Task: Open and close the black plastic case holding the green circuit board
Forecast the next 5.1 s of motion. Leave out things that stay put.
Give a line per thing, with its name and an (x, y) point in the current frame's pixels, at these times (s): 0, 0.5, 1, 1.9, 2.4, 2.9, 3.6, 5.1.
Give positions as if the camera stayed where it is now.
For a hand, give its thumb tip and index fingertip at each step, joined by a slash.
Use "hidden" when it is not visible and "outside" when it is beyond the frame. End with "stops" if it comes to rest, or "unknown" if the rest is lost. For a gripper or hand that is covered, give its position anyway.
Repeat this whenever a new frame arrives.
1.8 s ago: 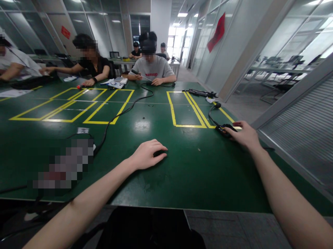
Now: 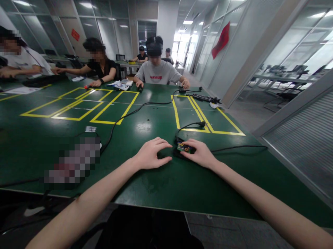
green circuit board with power cord: (184, 148) (170, 162) (168, 160) (169, 160) (170, 159) (170, 156) (168, 162) (168, 159)
black plastic case base: (180, 154) (167, 173) (169, 172) (169, 172) (169, 172) (169, 172) (168, 165) (167, 161)
black plastic case lid: (180, 143) (164, 157) (168, 148) stops
left hand: (171, 159)/(173, 151) (172, 175)/(166, 159) (170, 170)/(170, 153) (159, 159)/(159, 153) (160, 160)/(162, 158) (161, 156)/(160, 157) (159, 162)/(158, 160) (161, 158)/(157, 159)
right hand: (182, 152)/(180, 147) (171, 168)/(165, 159) (173, 161)/(169, 158) (175, 159)/(172, 158) (175, 159)/(172, 157) (176, 157)/(179, 158) (175, 160)/(178, 162) (176, 158)/(180, 162)

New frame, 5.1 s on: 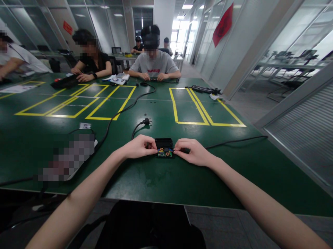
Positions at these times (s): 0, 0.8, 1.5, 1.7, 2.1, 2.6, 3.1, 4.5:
black plastic case lid: (164, 142) (164, 142) (165, 142) (165, 142) (164, 143) (165, 146) (165, 149) (170, 151)
left hand: (159, 153)/(155, 154) (156, 143)/(154, 146) (158, 140)/(157, 137) (159, 140)/(157, 138) (159, 136)/(156, 140) (159, 143)/(157, 143) (163, 147)/(161, 148) (166, 158)/(168, 150)
right hand: (174, 152)/(178, 156) (176, 147)/(174, 149) (173, 143)/(171, 137) (172, 143)/(170, 138) (173, 142)/(170, 141) (173, 143)/(172, 146) (169, 151)/(168, 149) (172, 147)/(174, 151)

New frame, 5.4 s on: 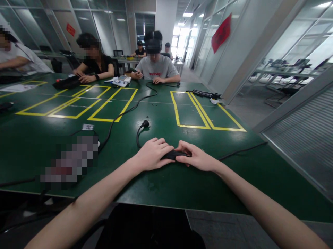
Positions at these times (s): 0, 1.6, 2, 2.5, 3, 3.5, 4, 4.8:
green circuit board with power cord: (167, 154) (167, 154) (231, 131) (241, 128) (194, 150) (169, 162) (168, 156) (166, 152)
black plastic case base: (175, 157) (233, 135) (233, 135) (233, 135) (212, 148) (170, 175) (171, 168) (171, 168)
black plastic case lid: (175, 154) hidden (241, 130) (236, 134) (207, 143) (164, 156) (169, 148) (169, 142)
left hand: (175, 160)/(173, 151) (171, 159)/(172, 156) (171, 159)/(172, 157) (170, 159)/(172, 157) (170, 157)/(172, 155) (173, 173)/(166, 158) (170, 171)/(170, 150) (166, 159)/(166, 149)

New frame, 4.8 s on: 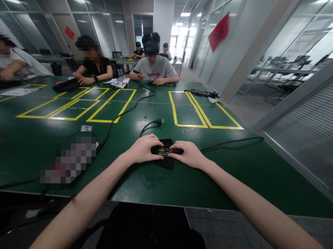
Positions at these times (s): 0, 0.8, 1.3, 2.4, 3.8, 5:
black plastic case base: (164, 163) (164, 163) (164, 163) (166, 153) stops
left hand: (163, 159)/(163, 148) (166, 154)/(166, 148) (155, 148)/(157, 145) (156, 149)/(158, 152) (157, 146)/(159, 148) (157, 141)/(158, 137)
right hand: (167, 155)/(168, 152) (169, 155)/(168, 147) (172, 147)/(171, 145) (175, 149)/(173, 151) (176, 150)/(173, 151) (174, 143)/(175, 140)

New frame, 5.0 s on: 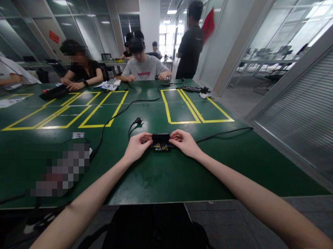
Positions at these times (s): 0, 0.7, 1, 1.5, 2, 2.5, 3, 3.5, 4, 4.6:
black plastic case base: (161, 149) (162, 149) (163, 149) (163, 149) (166, 151) (164, 155) (166, 152) (165, 150) (171, 152) (220, 101)
black plastic case lid: (161, 138) (162, 145) (163, 145) (163, 145) (166, 148) (163, 150) (166, 148) (164, 147) (170, 150) (220, 98)
left hand: (153, 141)/(153, 137) (156, 142)/(152, 146) (156, 142)/(154, 144) (157, 142)/(157, 146) (166, 152)/(154, 154) (169, 158)/(163, 145) (158, 153)/(163, 146) (163, 152)/(162, 145) (164, 154)/(162, 148) (160, 150)/(163, 144)
right hand: (169, 141)/(170, 139) (168, 144)/(170, 146) (168, 143)/(166, 142) (166, 147)/(165, 144) (167, 155)/(166, 150) (166, 144)/(166, 150) (166, 145)/(167, 146) (166, 153)/(164, 148) (167, 156)/(166, 149) (214, 104)/(220, 104)

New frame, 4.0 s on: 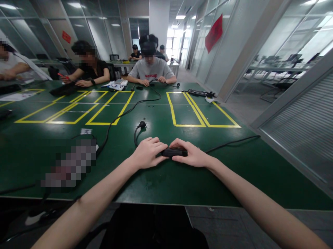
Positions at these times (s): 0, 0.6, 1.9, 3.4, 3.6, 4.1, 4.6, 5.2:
green circuit board with power cord: hidden hidden hidden (229, 126) (226, 129) (174, 152) (168, 156) (166, 153)
black plastic case base: (174, 154) (226, 106) hidden (221, 133) (221, 133) (167, 155) (169, 168) (169, 168)
black plastic case lid: (174, 151) (227, 103) hidden (225, 130) (224, 128) (162, 151) (166, 147) (165, 142)
left hand: (168, 156)/(166, 149) (164, 151)/(167, 146) (164, 153)/(167, 151) (164, 154)/(166, 154) (165, 154)/(166, 154) (168, 157)/(168, 149) (167, 166)/(167, 153) (167, 167)/(168, 149)
right hand: (171, 158)/(170, 151) (221, 108)/(227, 109) unknown

